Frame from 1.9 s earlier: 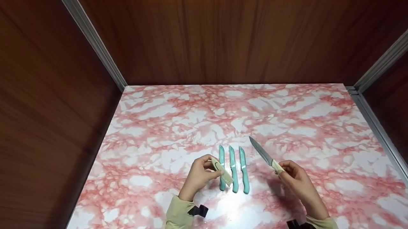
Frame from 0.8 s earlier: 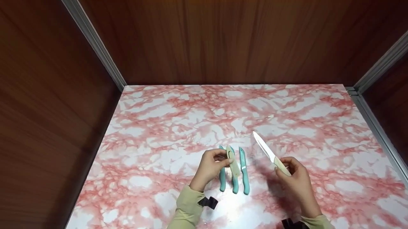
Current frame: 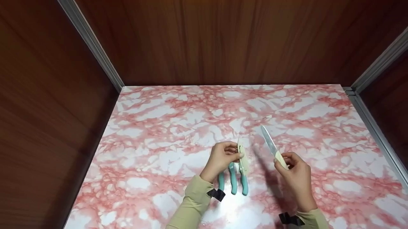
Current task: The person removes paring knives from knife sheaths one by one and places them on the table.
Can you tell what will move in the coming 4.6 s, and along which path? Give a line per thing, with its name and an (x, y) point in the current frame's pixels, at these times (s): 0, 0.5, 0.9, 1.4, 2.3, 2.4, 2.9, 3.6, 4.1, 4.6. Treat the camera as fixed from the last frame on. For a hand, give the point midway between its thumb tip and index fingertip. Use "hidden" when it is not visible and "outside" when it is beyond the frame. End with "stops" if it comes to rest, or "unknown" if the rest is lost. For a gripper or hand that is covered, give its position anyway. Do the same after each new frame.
cream-handled paring knife: (277, 153) (278, 147) (277, 142) (275, 138) (272, 134) (272, 134) (270, 134) stops
cream knife sheath: (243, 157) (249, 151) (251, 144) (253, 141) (255, 137) stops
left hand: (246, 149) (251, 142) (253, 136) (255, 132) (258, 129) stops
right hand: (280, 157) (280, 149) (279, 144) (277, 140) (275, 136) (274, 136) (273, 136) stops

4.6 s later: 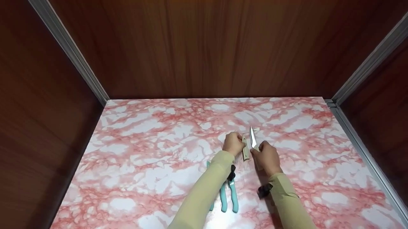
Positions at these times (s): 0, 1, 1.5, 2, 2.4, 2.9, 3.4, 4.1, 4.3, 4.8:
left hand: (246, 140) (247, 140) (247, 141) (247, 136) (248, 138) (239, 144) (236, 151) (235, 171) (235, 174) (235, 177)
right hand: (259, 148) (258, 148) (258, 147) (262, 148) (263, 149) (258, 154) (255, 156) (247, 169) (244, 174) (238, 184)

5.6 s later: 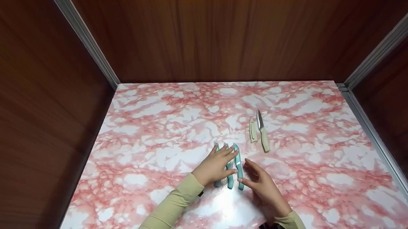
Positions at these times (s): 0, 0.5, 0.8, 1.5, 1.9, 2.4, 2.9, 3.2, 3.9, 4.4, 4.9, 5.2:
teal-handled paring knife: (239, 167) (239, 167) (239, 167) (239, 167) (239, 167) (240, 167) (240, 167) (241, 166) (242, 166) (245, 164) stops

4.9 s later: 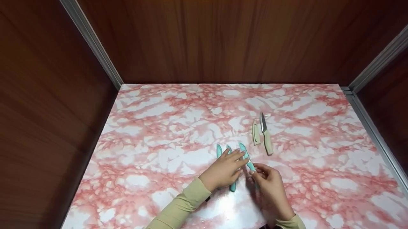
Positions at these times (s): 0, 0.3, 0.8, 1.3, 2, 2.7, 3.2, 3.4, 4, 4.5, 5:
teal-handled paring knife: (251, 165) (251, 165) (251, 167) (252, 166) (253, 167) (252, 170) (251, 172) (251, 172) (250, 173) (248, 173) (247, 175)
teal knife sheath: (244, 151) (244, 151) (241, 153) (241, 155) (239, 160) (238, 166) (237, 169) (237, 170) (235, 172) (234, 173) (232, 175)
left hand: (249, 162) (250, 160) (250, 160) (250, 160) (250, 163) (248, 168) (247, 169) (247, 169) (245, 170) (244, 170) (242, 171)

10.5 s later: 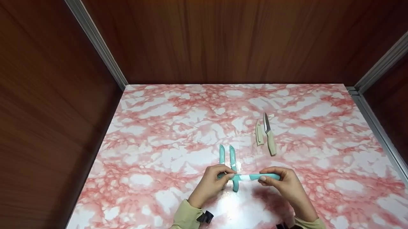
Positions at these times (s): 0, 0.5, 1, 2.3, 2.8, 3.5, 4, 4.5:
teal-handled paring knife: (252, 177) (253, 177) (254, 176) (254, 179) (256, 179) (256, 181) (257, 181) (264, 179)

